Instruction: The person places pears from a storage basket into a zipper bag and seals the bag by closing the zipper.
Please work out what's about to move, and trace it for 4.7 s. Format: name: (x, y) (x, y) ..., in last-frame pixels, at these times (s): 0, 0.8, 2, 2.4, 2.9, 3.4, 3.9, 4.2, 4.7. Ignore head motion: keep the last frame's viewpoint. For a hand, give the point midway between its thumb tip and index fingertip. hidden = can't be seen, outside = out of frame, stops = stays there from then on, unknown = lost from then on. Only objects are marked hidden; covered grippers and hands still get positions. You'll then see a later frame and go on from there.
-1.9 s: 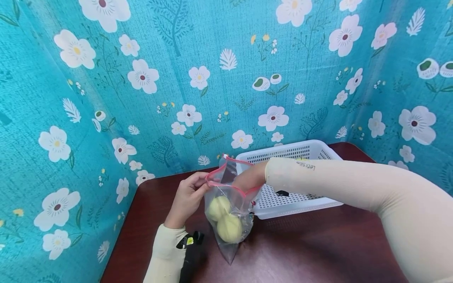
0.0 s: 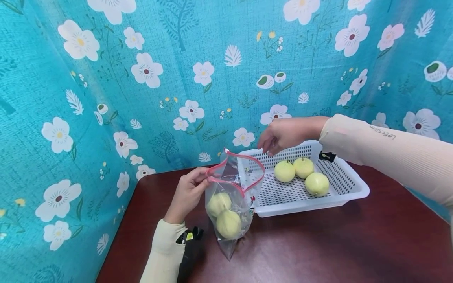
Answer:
right hand: (267, 154) (275, 156) (277, 157) (280, 161) (281, 167) (282, 173) stops

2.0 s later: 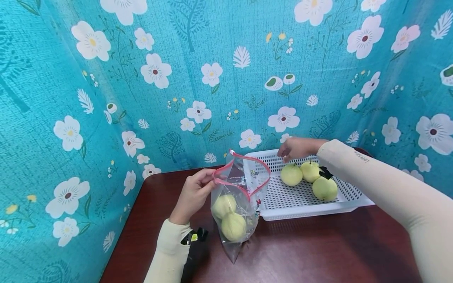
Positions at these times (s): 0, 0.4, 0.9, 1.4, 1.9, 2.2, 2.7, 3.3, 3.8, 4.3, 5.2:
right hand: (285, 160) (287, 164) (288, 171) (290, 176) (289, 177) (291, 176) (291, 176) (291, 177) (291, 178) (290, 179) (292, 173)

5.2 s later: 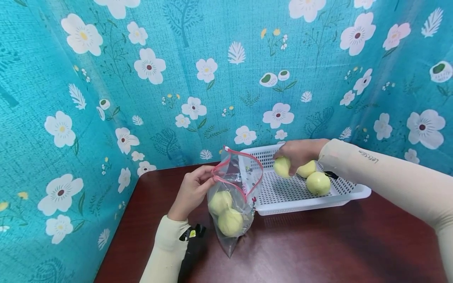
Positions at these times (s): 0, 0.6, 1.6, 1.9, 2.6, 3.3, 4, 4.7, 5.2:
yellow-green pear: (284, 167) (283, 162) (278, 151) (273, 145) (260, 145) (251, 149) (247, 161) (246, 171) (243, 177)
right hand: (287, 169) (286, 163) (281, 153) (277, 147) (264, 148) (255, 153) (252, 164) (252, 175) (249, 180)

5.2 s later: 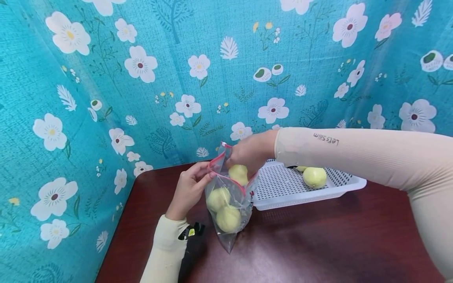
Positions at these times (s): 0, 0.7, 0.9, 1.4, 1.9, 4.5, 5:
yellow-green pear: (239, 175) (233, 178) (230, 179) (227, 180) (225, 179) hidden hidden
right hand: (244, 177) (239, 180) (236, 180) (230, 177) (219, 174) unknown

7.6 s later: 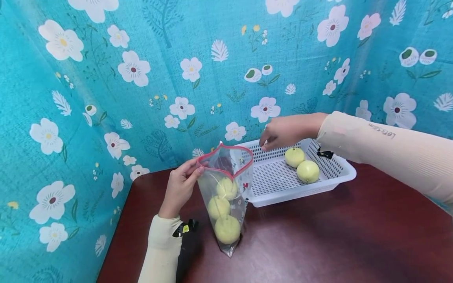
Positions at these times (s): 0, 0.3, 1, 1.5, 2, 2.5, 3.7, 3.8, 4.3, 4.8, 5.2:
right hand: (266, 150) (277, 140) (285, 142) (290, 144) (293, 146) (292, 150) (291, 159) (291, 159) (293, 158) (294, 159) (296, 155)

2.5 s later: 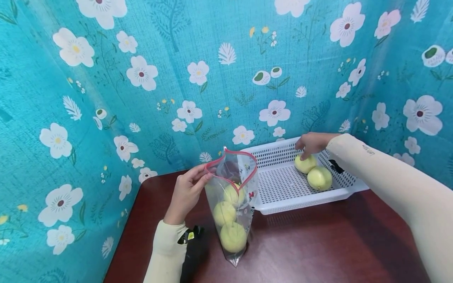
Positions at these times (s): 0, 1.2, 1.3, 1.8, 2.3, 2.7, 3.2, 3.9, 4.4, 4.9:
yellow-green pear: (305, 163) (304, 163) (304, 163) (304, 163) (305, 164) (308, 161) (307, 156) (302, 148) (291, 145) (275, 144)
right hand: (302, 155) (301, 164) (301, 164) (303, 164) (304, 165) (307, 161) (305, 157) (299, 149) (289, 146) (274, 146)

